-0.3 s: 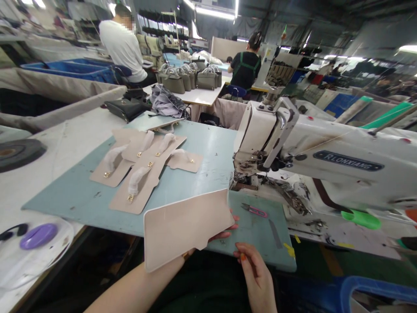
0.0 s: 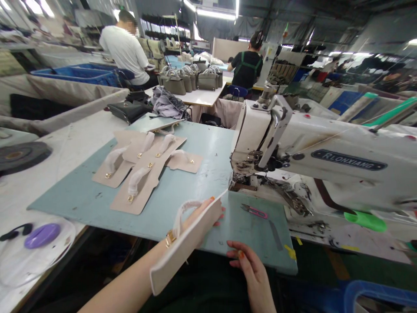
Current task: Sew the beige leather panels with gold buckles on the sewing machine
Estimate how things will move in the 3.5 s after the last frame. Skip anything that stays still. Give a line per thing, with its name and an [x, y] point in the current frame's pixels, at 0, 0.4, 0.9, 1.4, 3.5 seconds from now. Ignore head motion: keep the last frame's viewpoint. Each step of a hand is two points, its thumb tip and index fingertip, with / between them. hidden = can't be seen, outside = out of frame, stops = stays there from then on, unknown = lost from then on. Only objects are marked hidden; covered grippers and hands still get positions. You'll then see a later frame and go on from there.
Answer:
beige leather panel with gold buckles: [188, 243] [210, 243] [201, 235] [194, 224] [215, 177]
beige leather panel with gold buckles: [136, 189] [136, 189] [136, 189] [136, 189] [190, 220]
left hand: [213, 200]/[222, 208] [202, 211]/[198, 193] [186, 226]/[193, 221] [182, 221]/[191, 215] [196, 232]/[193, 220]
right hand: [242, 252]/[232, 244] [222, 241]/[217, 234] [217, 238]/[213, 232] [211, 229]/[208, 226] [235, 229]/[231, 220]

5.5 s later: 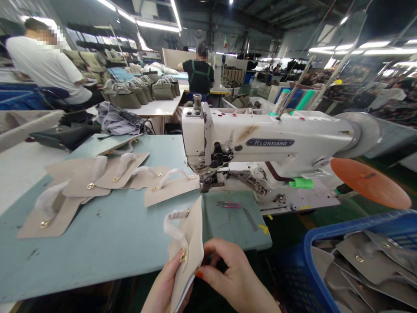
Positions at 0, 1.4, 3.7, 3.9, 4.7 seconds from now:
beige leather panel with gold buckles: [188, 248] [158, 218] [189, 280] [182, 281] [185, 279]
left hand: [188, 251]/[187, 243] [161, 240]/[159, 227] unknown
right hand: [197, 273]/[194, 262] [200, 259]/[191, 254] [220, 270]/[207, 256] [207, 265]/[203, 273] [207, 269]/[204, 278]

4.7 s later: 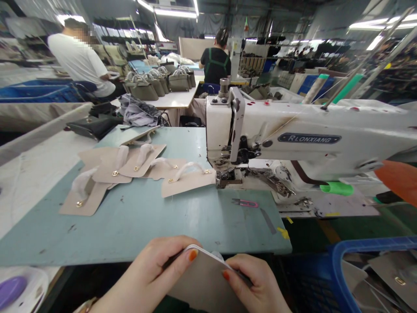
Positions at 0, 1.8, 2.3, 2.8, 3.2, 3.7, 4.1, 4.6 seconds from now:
beige leather panel with gold buckles: [203, 280] [199, 262] [180, 189] [194, 173] [196, 171] [195, 171] [196, 169] [195, 167]
right hand: [226, 272]/[221, 279] [216, 266]/[210, 254] [208, 220]/[205, 215] [215, 184]/[211, 200] [217, 180]/[211, 192] [216, 182]/[211, 193] [214, 182]/[207, 194] [214, 179]/[205, 192]

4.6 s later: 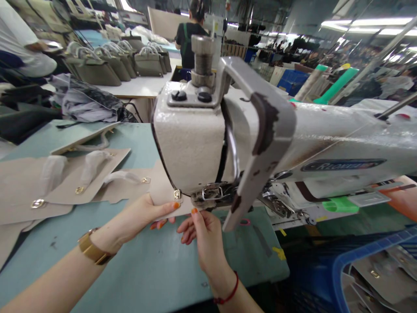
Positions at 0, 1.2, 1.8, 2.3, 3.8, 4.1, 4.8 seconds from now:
beige leather panel with gold buckles: [134, 204] [134, 204] [134, 204] [134, 204] hidden hidden [128, 184]
beige leather panel with gold buckles: [167, 188] [163, 190] [154, 213] [164, 235] [166, 229] [166, 229] [168, 225]
pink thread snips: [243, 222] [243, 222] [243, 222] [243, 222] [180, 214] [244, 244] hidden
left hand: [180, 203]/[172, 216] [178, 205]/[173, 215] [184, 222]/[184, 243] [204, 236]/[211, 259] unknown
right hand: [195, 206]/[184, 226] [191, 204]/[181, 221] [195, 207]/[194, 233] [204, 210]/[212, 235] [187, 220]/[190, 222] [238, 241]/[236, 243] [207, 221]/[200, 231]

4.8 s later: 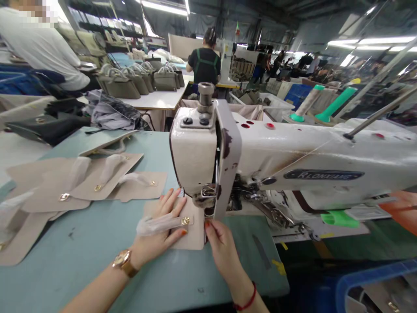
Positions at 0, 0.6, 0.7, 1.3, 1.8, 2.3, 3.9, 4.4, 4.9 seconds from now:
beige leather panel with gold buckles: [171, 224] [142, 224] [142, 224] [145, 225] [147, 221] [148, 220] [145, 216] [148, 208] [150, 199]
left hand: [182, 230]/[184, 202] [183, 226]/[190, 206] [184, 225]/[189, 205] [187, 223]/[189, 207] [185, 220]/[190, 202] [183, 218]/[188, 202] unknown
right hand: [206, 223]/[199, 233] [203, 225]/[191, 228] [204, 224]/[192, 228] [201, 217]/[199, 231] [202, 219]/[197, 236] [202, 223]/[193, 234] [200, 219]/[195, 236] [200, 210]/[195, 228] [200, 205]/[195, 222]

